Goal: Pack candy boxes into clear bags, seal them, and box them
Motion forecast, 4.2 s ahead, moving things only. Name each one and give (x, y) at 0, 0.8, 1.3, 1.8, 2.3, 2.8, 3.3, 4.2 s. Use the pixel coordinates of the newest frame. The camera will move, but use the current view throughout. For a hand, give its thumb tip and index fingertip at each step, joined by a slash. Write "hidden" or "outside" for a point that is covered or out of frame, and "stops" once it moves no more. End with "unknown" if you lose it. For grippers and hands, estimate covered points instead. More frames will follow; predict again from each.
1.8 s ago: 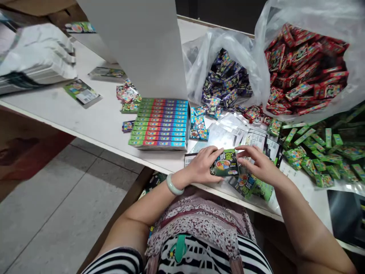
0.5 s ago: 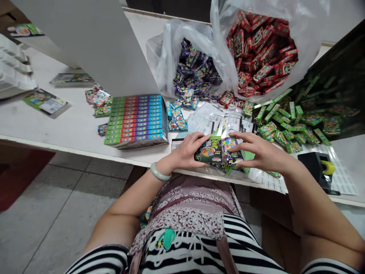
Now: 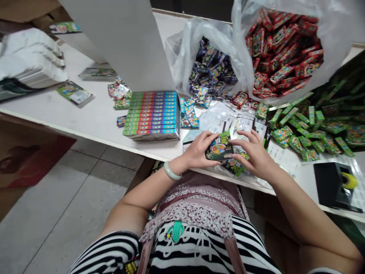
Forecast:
green and black printed candy pack: (219, 147) (206, 156) (211, 151) (213, 150) (217, 157) (219, 149) (224, 177) (220, 183)
small blue candy box: (190, 122) (192, 119) (237, 145) (245, 144) (236, 159) (229, 157) hidden hidden
left hand: (220, 165)/(220, 134) (204, 178)/(208, 139) (209, 168)/(213, 138) (212, 165)/(214, 137) (213, 174)/(221, 144) (218, 166)/(217, 138) (222, 168)/(219, 149) (217, 161)/(215, 159)
right hand: (231, 156)/(226, 142) (194, 119)/(198, 121) (239, 138)/(239, 134) (239, 156)/(240, 138) (240, 168)/(229, 153) (225, 166)/(227, 152) (235, 162)/(230, 154) (236, 163)/(236, 165)

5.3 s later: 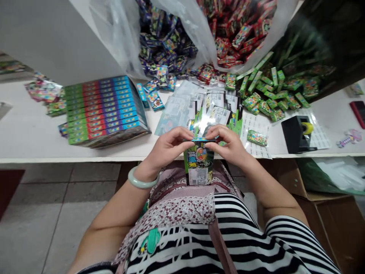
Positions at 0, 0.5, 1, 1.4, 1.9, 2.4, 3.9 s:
green and black printed candy pack: (200, 161) (200, 158) (202, 156) (205, 160) (199, 161) (200, 160) (27, 75)
left hand: (196, 143)/(190, 143) (193, 136)/(190, 136) (194, 135)/(192, 134) (202, 139)/(199, 139) (198, 138)/(195, 139) (203, 148)/(197, 137) (95, 113)/(96, 113)
right hand: (204, 143)/(208, 144) (255, 117)/(252, 116) (259, 120)/(258, 120) (225, 133)/(229, 136) (195, 136)/(205, 138) (196, 139)/(202, 136) (65, 81)/(36, 53)

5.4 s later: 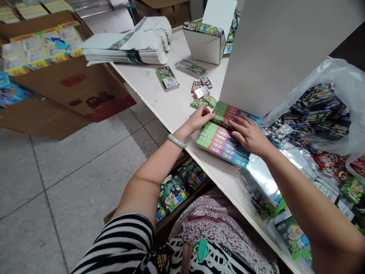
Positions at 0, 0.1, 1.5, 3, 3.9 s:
left hand: (213, 116)/(209, 114) (213, 118)/(209, 114) (213, 22)/(235, 62) (202, 148)/(204, 132) (201, 148)/(203, 134)
right hand: (230, 132)/(226, 122) (229, 134)/(225, 124) (338, 47)/(287, 74) (240, 165)/(243, 148) (243, 165)/(242, 153)

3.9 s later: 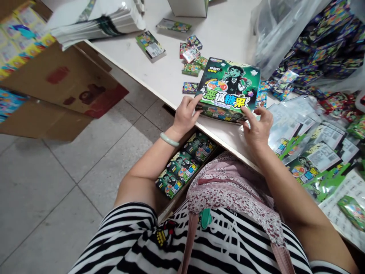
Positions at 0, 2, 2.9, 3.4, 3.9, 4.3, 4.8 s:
candy display box with lid: (228, 89) (264, 75) hidden hidden (246, 89) (242, 83) (248, 76)
strip of clear tape: hidden hidden outside outside outside (265, 75) (254, 76)
left hand: (200, 109)/(200, 95) (235, 85)/(226, 74) unknown

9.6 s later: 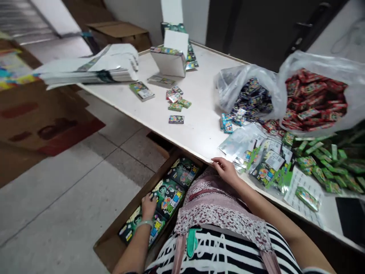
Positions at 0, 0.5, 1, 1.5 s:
left hand: (155, 193)/(153, 191) (198, 144)/(198, 133) unknown
right hand: (214, 163)/(210, 161) (209, 158)/(206, 154) (210, 161)/(206, 159) (213, 169)/(209, 167)

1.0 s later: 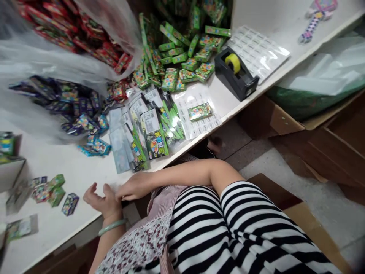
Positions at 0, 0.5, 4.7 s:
right hand: (122, 200)/(119, 203) (133, 200)/(132, 200) (9, 77)/(10, 64)

